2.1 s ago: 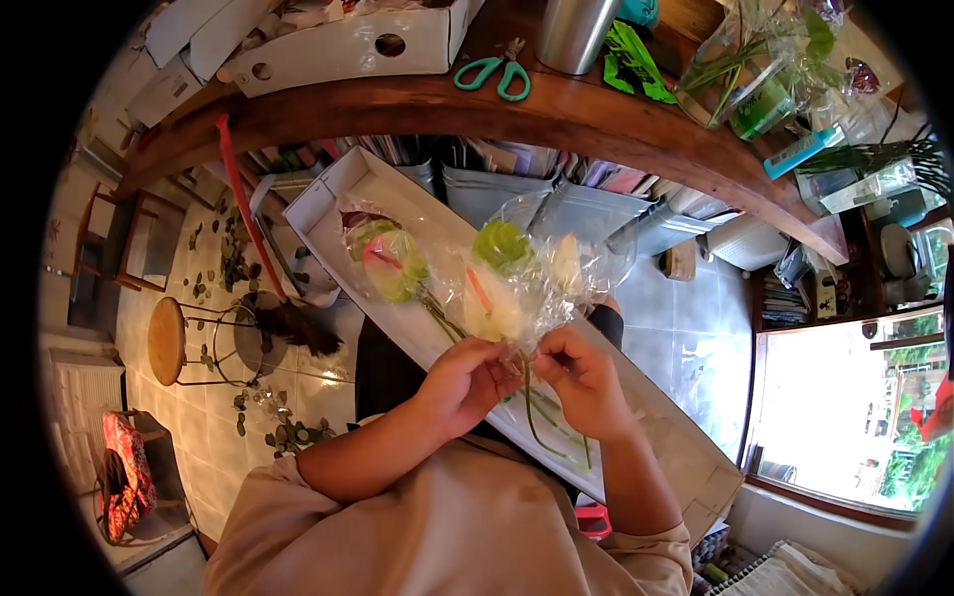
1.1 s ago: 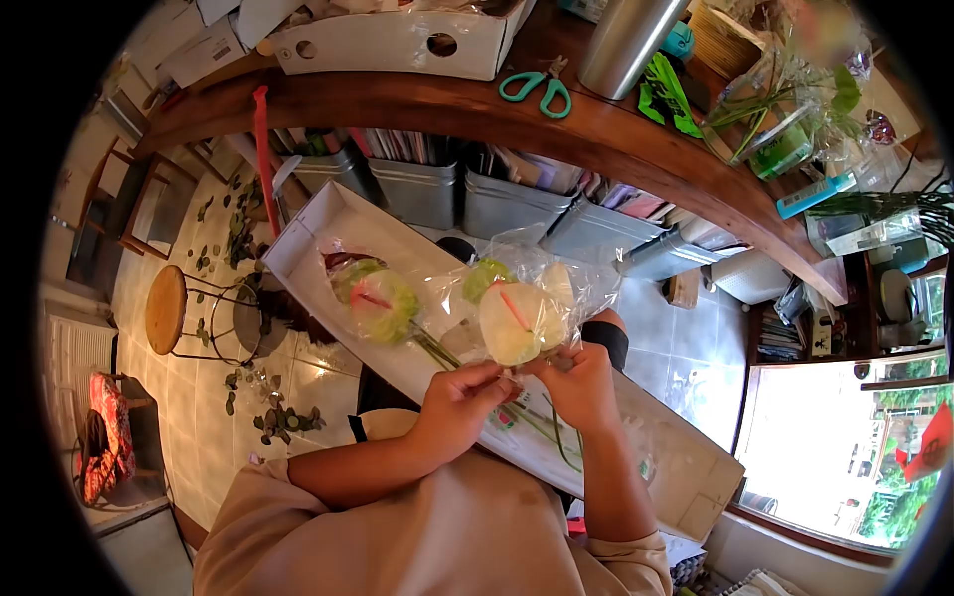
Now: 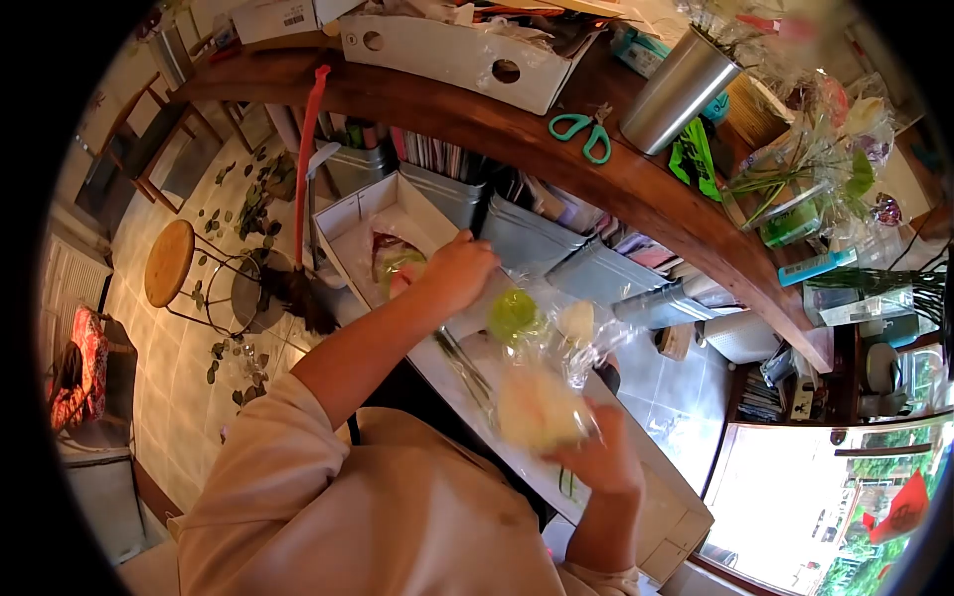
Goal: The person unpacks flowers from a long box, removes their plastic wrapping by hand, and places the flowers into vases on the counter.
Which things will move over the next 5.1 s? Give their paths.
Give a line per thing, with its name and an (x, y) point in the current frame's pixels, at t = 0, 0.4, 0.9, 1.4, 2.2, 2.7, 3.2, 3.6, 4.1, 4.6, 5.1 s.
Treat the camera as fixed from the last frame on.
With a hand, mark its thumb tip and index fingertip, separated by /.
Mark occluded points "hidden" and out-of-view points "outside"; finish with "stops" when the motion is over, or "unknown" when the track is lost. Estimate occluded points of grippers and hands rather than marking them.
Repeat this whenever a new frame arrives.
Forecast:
large cream anthurium with pink spadix: (537, 408) (606, 403) (609, 367) (631, 369) (590, 356) (583, 355) (554, 365) (563, 368) (557, 373) stops
green anthurium in clear wrap: (513, 314) (538, 346) stops
clear plastic flower sleeve: (544, 402) (602, 401) (598, 360) (616, 359) (582, 349) (571, 347) (547, 357) (545, 360) (537, 367) stops
left hand: (485, 272)/(491, 268) (480, 267)/(494, 252) (576, 417)/(577, 400) (573, 416)/(567, 417) (567, 420)/(563, 411) (556, 403)/(552, 412) (559, 401)/(562, 386) (557, 408)/(560, 397) (550, 410)/(558, 384) (549, 409)/(556, 396) (539, 422)/(554, 399)
right hand: (542, 443)/(556, 417) (590, 422)/(605, 376) (604, 394)/(590, 402) (626, 386)/(605, 392) (600, 398)/(594, 408) (596, 399)/(595, 410) (586, 425)/(592, 415) (586, 430)/(583, 417) stops

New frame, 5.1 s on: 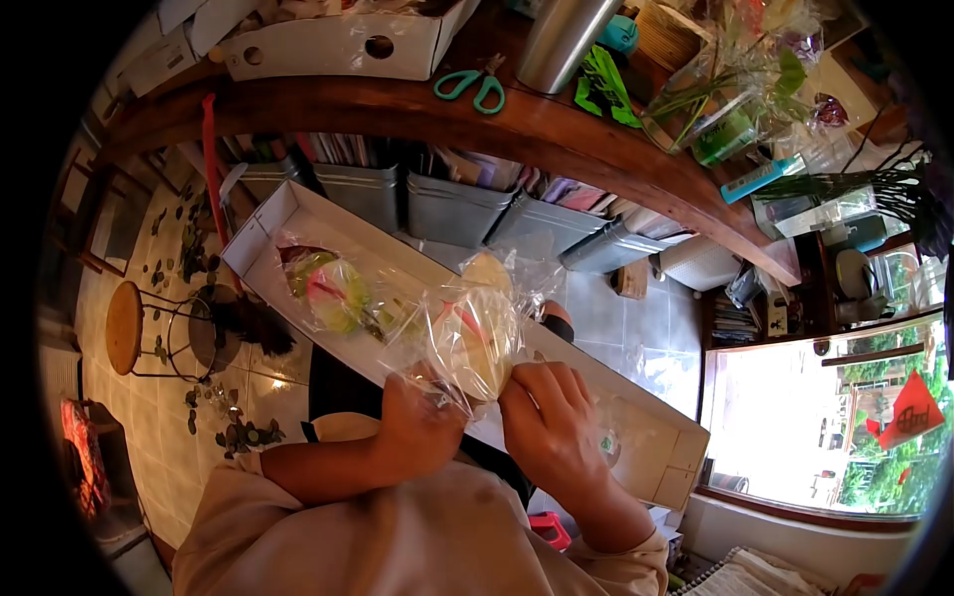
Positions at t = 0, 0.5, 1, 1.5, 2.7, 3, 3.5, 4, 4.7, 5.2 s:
large cream anthurium with pink spadix: (473, 343) (455, 333) (451, 341) (444, 337) (451, 336) (454, 337) (453, 330) (430, 314) (423, 320) (432, 327)
clear plastic flower sleeve: (452, 340) (422, 334) (417, 336) (411, 331) (419, 334) (424, 335) (427, 330) (407, 307) (399, 315) (413, 322)
left hand: (469, 394)/(479, 367) (452, 379)/(450, 342) (456, 374)/(453, 337) (454, 358)/(455, 337) (451, 367)/(456, 344) (463, 383)/(463, 344) (460, 371)/(455, 334) (455, 350)/(451, 329) stops
right hand: (513, 397)/(508, 387) (510, 396)/(507, 388) (508, 386)/(512, 370) (505, 385)/(512, 379) (512, 408)/(497, 387) (503, 406)/(505, 379) (494, 397)/(498, 371) (484, 481)/(475, 460) (499, 401)/(486, 366) (482, 392)/(477, 366)

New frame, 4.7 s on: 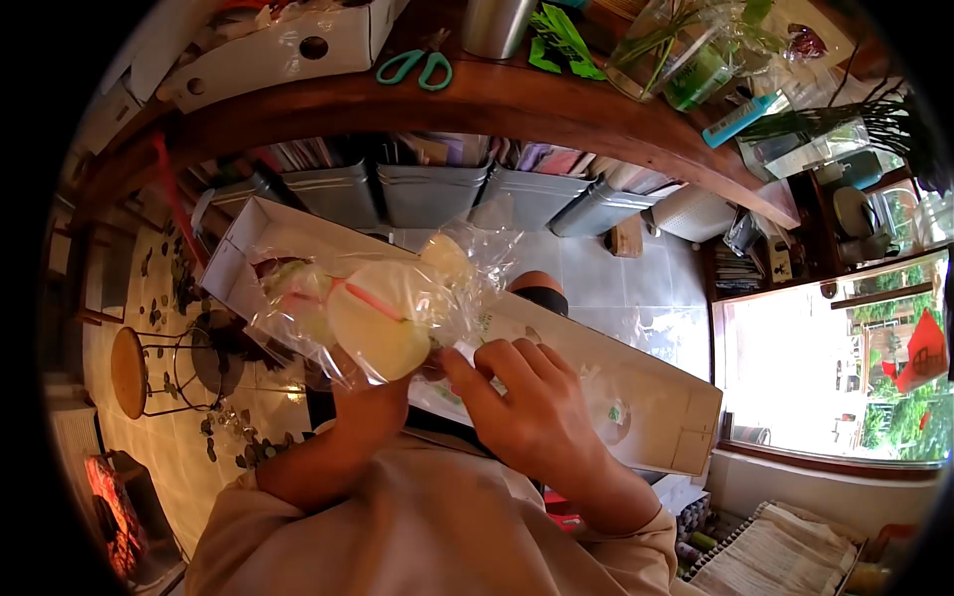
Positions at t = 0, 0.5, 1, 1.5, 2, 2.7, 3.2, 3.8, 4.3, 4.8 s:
large cream anthurium with pink spadix: (383, 317) (395, 323) (412, 302) (402, 314) (397, 300) (421, 311) (413, 309) (411, 318) (453, 361) (494, 313)
clear plastic flower sleeve: (358, 316) (374, 320) (395, 297) (387, 309) (386, 297) (409, 306) (412, 297) (415, 302) (441, 349) (401, 256)
left hand: (420, 345)/(409, 318) (420, 347)/(414, 323) (433, 326)/(423, 299) (426, 333)/(418, 307) (418, 318)/(411, 295) (438, 334)/(428, 301) (431, 323)/(429, 315) (417, 330)/(408, 298) (422, 364)/(418, 351) (331, 297)/(315, 249)
right hand: (474, 392)/(453, 358) (457, 385)/(446, 358) (474, 374)/(460, 360) (456, 377)/(442, 353) (452, 383)/(429, 370) (456, 376)/(459, 361) (455, 382)/(447, 377) (473, 403)/(479, 402) (536, 398)/(551, 382) (564, 373)/(599, 372)

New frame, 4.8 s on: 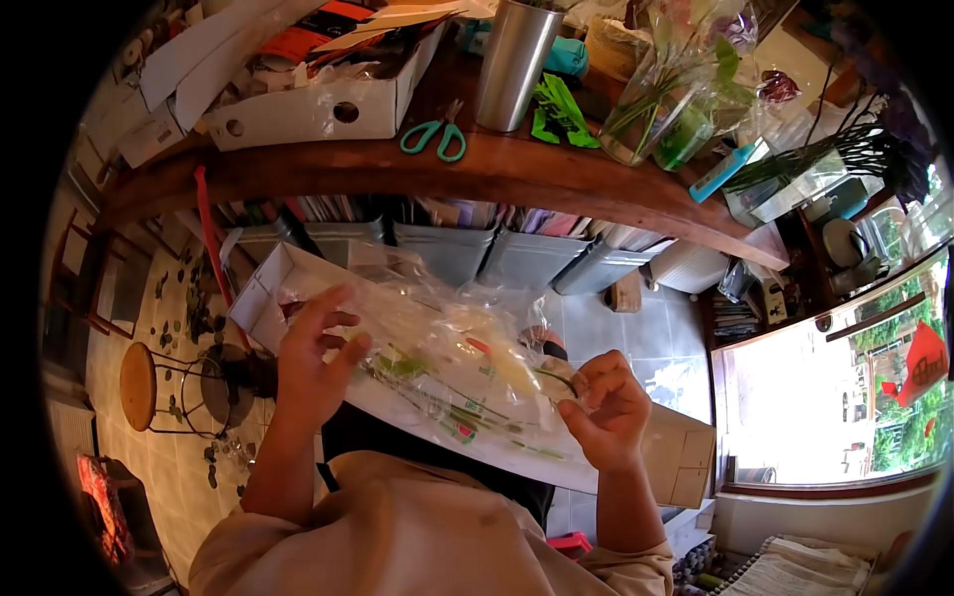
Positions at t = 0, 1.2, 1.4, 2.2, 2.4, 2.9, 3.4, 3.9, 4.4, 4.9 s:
large cream anthurium with pink spadix: (499, 355) (532, 378) (533, 388) (440, 331) (416, 314) (443, 232) (469, 234) (369, 275) (129, 170) (141, 248)
clear plastic flower sleeve: (425, 305) (512, 286) (533, 310) (443, 229) (359, 190) (419, 106) (423, 139) hidden hidden hidden
left hand: (363, 335)/(351, 294) (483, 436)/(488, 411) (539, 431)/(541, 398) (491, 369)/(473, 326) (478, 337)/(418, 260) (501, 258)/(474, 214) (531, 299)/(540, 285) (500, 332)/(504, 323) (282, 246)/(305, 232) (360, 325)/(375, 292)
right hand: (558, 404)/(587, 402) (607, 414)/(637, 416) (599, 426)/(628, 423) (555, 429)/(553, 398) (564, 433)/(569, 396) (556, 431)/(560, 400) (542, 416)/(548, 402) (524, 419)/(554, 361) (582, 428)/(576, 415) (494, 396)/(500, 373)

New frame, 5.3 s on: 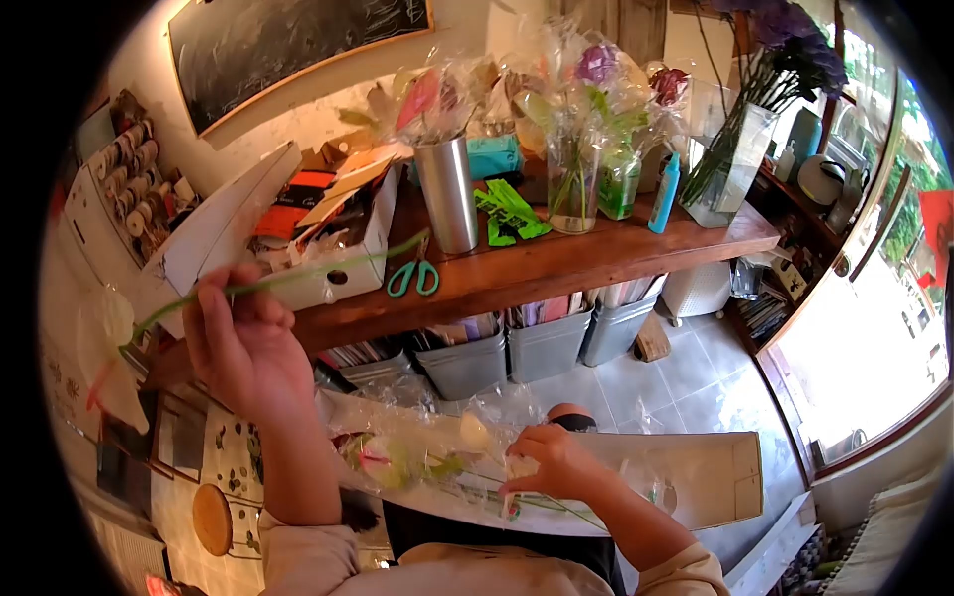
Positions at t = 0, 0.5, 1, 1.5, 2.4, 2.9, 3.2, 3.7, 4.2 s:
large cream anthurium with pink spadix: (113, 362) (187, 44) outside outside (541, 19) (539, 61) (551, 64) hidden hidden
clear plastic flower sleeve: (495, 417) (495, 417) (495, 417) (495, 417) (495, 417) (495, 417) (495, 417) (495, 417) (508, 444)
left hand: (202, 306)/(215, 272) (400, 43)/(402, 43) outside outside/(520, 2) (564, 55)/(563, 54) (544, 90)/(544, 94) (563, 103)/(550, 102) (515, 400)/(521, 383) (504, 541)/(512, 525)
right hand: (507, 487)/(513, 455) (516, 468)/(516, 453) (520, 485)/(524, 472) (531, 487)/(537, 475) (522, 484)/(525, 469) (512, 487)/(514, 473) (507, 489)/(509, 472) (519, 503)/(509, 492) (534, 486)/(538, 482)

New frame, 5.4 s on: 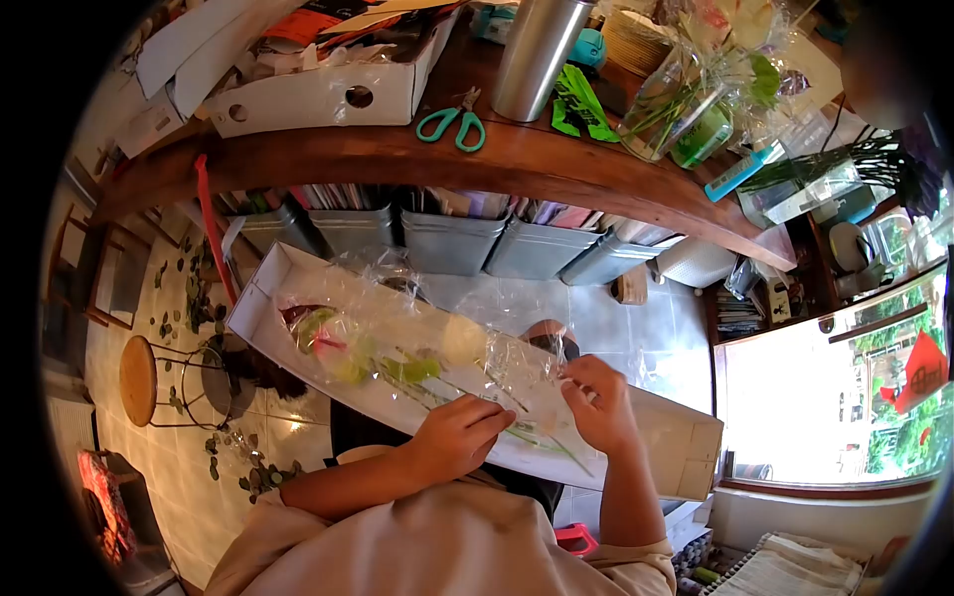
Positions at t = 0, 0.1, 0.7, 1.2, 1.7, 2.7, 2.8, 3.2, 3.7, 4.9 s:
small cream anthurium with yellow spadix: (462, 341) (462, 341) (462, 341) (462, 341) (463, 394) (657, 334) (653, 326) (805, 324) (864, 349) (802, 323)
left hand: (493, 431)/(513, 415) (494, 431)/(514, 415) (490, 457)/(500, 451) (496, 486)/(512, 477) (495, 494)/(513, 482) (573, 412)/(568, 355) (577, 399)/(577, 354) (565, 401)/(563, 393) (568, 447)/(585, 438) (574, 469)/(580, 457)
right hand: (548, 389)/(551, 382) (526, 396)/(530, 392) (533, 360)/(529, 372) (549, 379)/(561, 385) (504, 437)/(502, 435) (597, 384)/(591, 379) (603, 380)/(597, 376) (727, 377)/(708, 365) (810, 380)/(804, 367) (778, 368)/(762, 350)

